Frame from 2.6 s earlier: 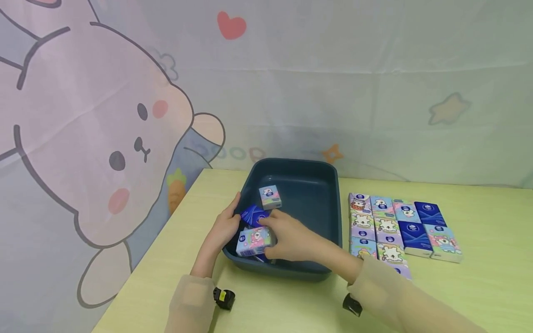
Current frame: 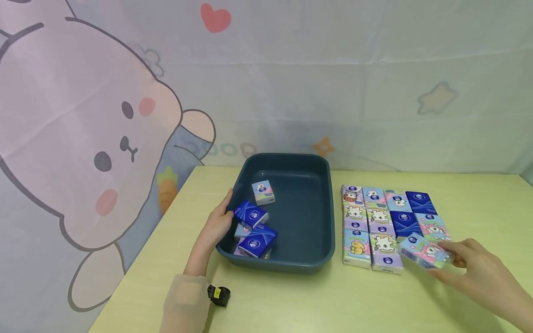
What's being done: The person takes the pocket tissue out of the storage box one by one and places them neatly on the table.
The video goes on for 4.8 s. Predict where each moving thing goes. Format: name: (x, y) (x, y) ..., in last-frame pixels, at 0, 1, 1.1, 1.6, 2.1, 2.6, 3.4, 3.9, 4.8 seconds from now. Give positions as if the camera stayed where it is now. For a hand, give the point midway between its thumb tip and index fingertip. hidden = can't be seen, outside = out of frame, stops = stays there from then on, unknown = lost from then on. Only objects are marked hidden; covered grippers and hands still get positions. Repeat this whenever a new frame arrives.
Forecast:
right hand: (421, 251) (407, 258) (405, 259) (405, 260) (407, 257) (406, 256) (390, 245) (345, 231) (286, 227)

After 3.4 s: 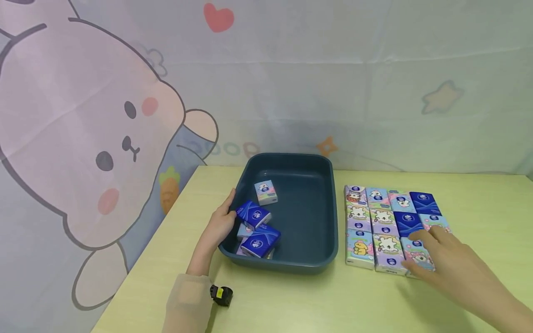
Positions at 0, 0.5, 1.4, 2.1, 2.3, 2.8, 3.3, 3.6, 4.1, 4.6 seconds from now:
dark blue tissue pack: (261, 241) (261, 241) (261, 241) (260, 241) (260, 241) (259, 242) (261, 240) (263, 239) (279, 232) (304, 227)
right hand: (394, 246) (348, 231) (289, 227) (264, 229) (260, 231) (253, 233) (256, 234) (258, 233) (274, 226) (295, 221)

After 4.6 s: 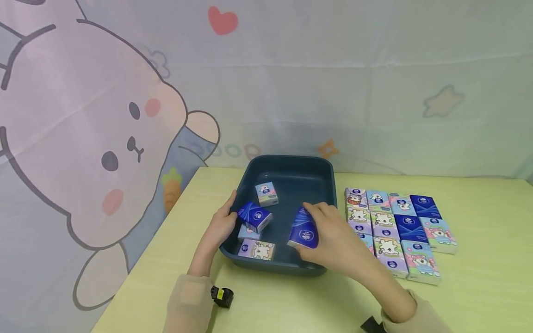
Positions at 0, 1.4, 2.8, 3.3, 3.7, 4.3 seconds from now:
dark blue tissue pack: (305, 228) (397, 234) (456, 253) (455, 258) (454, 260) (451, 261)
right hand: (296, 222) (375, 227) (431, 249) (429, 255) (428, 256) (425, 258)

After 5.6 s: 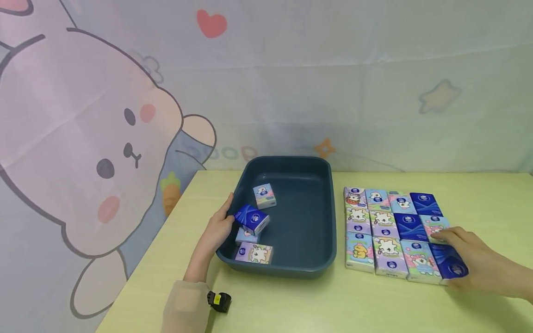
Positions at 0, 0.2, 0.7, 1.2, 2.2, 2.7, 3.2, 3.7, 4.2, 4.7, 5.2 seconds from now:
dark blue tissue pack: (252, 219) (252, 219) (252, 219) (252, 219) (252, 219) (253, 219) (249, 219) (250, 222) (257, 230) (278, 235) (299, 234)
right hand: (424, 253) (420, 247) (381, 231) (334, 221) (279, 218) (256, 216) (245, 215) (248, 221) (254, 227) (270, 233) (287, 229)

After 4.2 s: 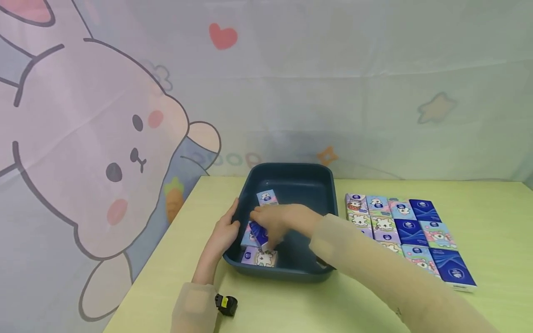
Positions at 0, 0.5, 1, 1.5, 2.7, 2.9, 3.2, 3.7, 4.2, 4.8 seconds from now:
dark blue tissue pack: (260, 235) (281, 240) (302, 238) (331, 233) (367, 277) (367, 280) (367, 285) stops
right hand: (258, 231) (274, 237) (291, 232) (319, 227) (344, 268) (343, 271) (344, 275) (346, 277) (346, 280) (346, 281)

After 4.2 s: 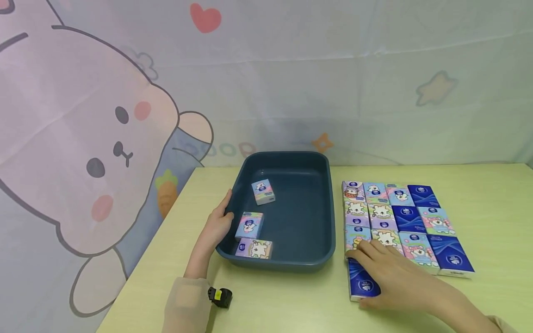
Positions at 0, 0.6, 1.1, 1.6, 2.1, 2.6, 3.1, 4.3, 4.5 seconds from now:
right hand: (342, 271) (342, 272) (341, 271) (332, 256) (311, 247) (287, 244) (281, 245) (250, 240) (247, 245)

